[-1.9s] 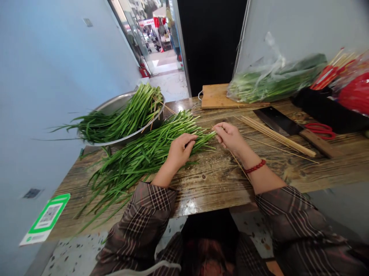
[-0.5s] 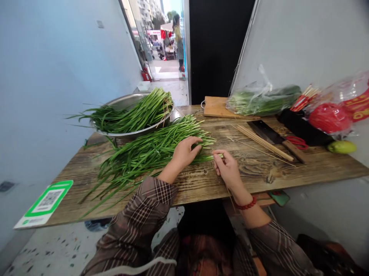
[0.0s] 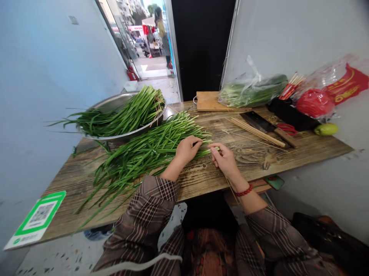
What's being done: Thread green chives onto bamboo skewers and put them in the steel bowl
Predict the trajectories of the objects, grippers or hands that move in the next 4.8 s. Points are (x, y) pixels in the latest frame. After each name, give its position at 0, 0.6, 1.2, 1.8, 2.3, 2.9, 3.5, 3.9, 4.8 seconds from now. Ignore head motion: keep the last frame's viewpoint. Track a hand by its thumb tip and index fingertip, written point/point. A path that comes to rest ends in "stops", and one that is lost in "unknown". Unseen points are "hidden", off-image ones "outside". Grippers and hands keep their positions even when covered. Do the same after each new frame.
left hand: (201, 143)/(203, 143) (202, 143)/(205, 143) (204, 145)/(208, 143) (204, 146)/(208, 145) (204, 147)/(207, 148) (207, 151)/(210, 153) (204, 144)/(204, 144) (203, 142)/(204, 143) (206, 147)/(208, 147)

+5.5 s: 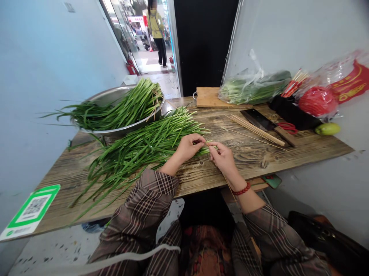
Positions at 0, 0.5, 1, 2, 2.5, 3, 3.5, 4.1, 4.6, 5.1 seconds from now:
left hand: (203, 144)/(206, 145) (203, 144)/(206, 145) (204, 145)/(206, 146) (205, 139)/(198, 150) (210, 147)/(208, 156) (201, 135)/(203, 132) (201, 140)/(205, 139) (203, 140)/(205, 141) stops
right hand: (209, 147)/(206, 145) (209, 147)/(206, 146) (209, 147)/(209, 140) (208, 149)/(205, 153) (209, 145)/(209, 144) (210, 143)/(209, 145) (211, 144)/(207, 142) stops

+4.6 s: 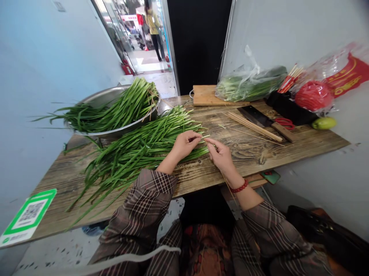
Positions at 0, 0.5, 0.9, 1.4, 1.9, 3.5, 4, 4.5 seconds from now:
left hand: (200, 139)/(203, 140) (201, 140)/(204, 141) (204, 143)/(206, 146) (195, 145)/(195, 145) (197, 139)/(199, 140) (200, 142)/(203, 141) (200, 143)/(201, 144) (204, 146)/(205, 148)

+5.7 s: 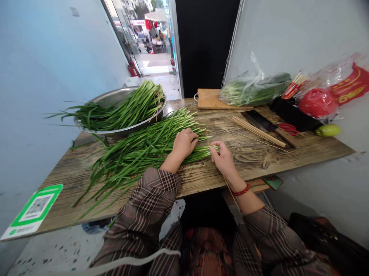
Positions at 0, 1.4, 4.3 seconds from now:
left hand: (198, 139)/(198, 139) (205, 141)/(205, 145) (196, 141)/(198, 140)

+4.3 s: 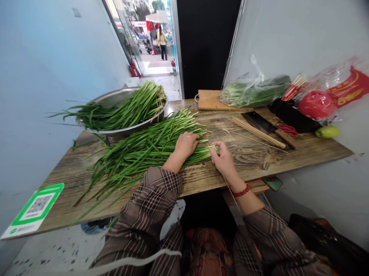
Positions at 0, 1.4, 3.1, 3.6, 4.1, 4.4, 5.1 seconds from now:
left hand: (197, 142)/(199, 141) (204, 142)/(207, 143) (198, 145)/(199, 145) (201, 141)/(203, 142) (204, 143)/(207, 143) stops
right hand: (211, 149)/(211, 146) (212, 148)/(209, 145) (210, 150)/(209, 146) (211, 148)/(209, 145) (211, 148)/(209, 144) (212, 148)/(209, 144) (212, 149)/(212, 137)

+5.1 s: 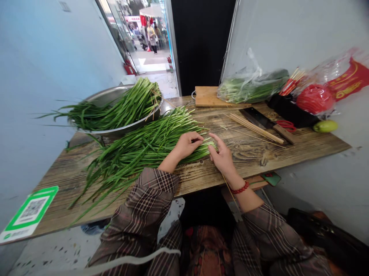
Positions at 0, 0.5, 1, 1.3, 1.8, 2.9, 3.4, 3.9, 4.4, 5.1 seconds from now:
bamboo skewer: (224, 178) (224, 178) (221, 170) (225, 162) (222, 158) (233, 170) (255, 144) (314, 74) (206, 166) (220, 170)
small bunch of green chives: (196, 154) (196, 153) (187, 146) (186, 144) (188, 146) (193, 152) (208, 120) (258, 15) (159, 150) (182, 155)
loose chive leaf scrap: hidden hidden hidden hidden (189, 181) (189, 181) (189, 181) (189, 181) (208, 195) hidden
left hand: (202, 142)/(205, 143) (204, 142)/(206, 143) (199, 135)/(196, 140) (198, 132)/(196, 136) (198, 133)/(194, 141) (195, 138)/(195, 146) (179, 125)/(179, 127) (172, 183)/(174, 181) (181, 194)/(180, 200) (184, 132)/(185, 131)
right hand: (209, 147)/(209, 135) (211, 144)/(209, 139) (209, 146)/(206, 147) (211, 143)/(205, 143) (204, 140)/(201, 145) (217, 133)/(215, 136) unknown

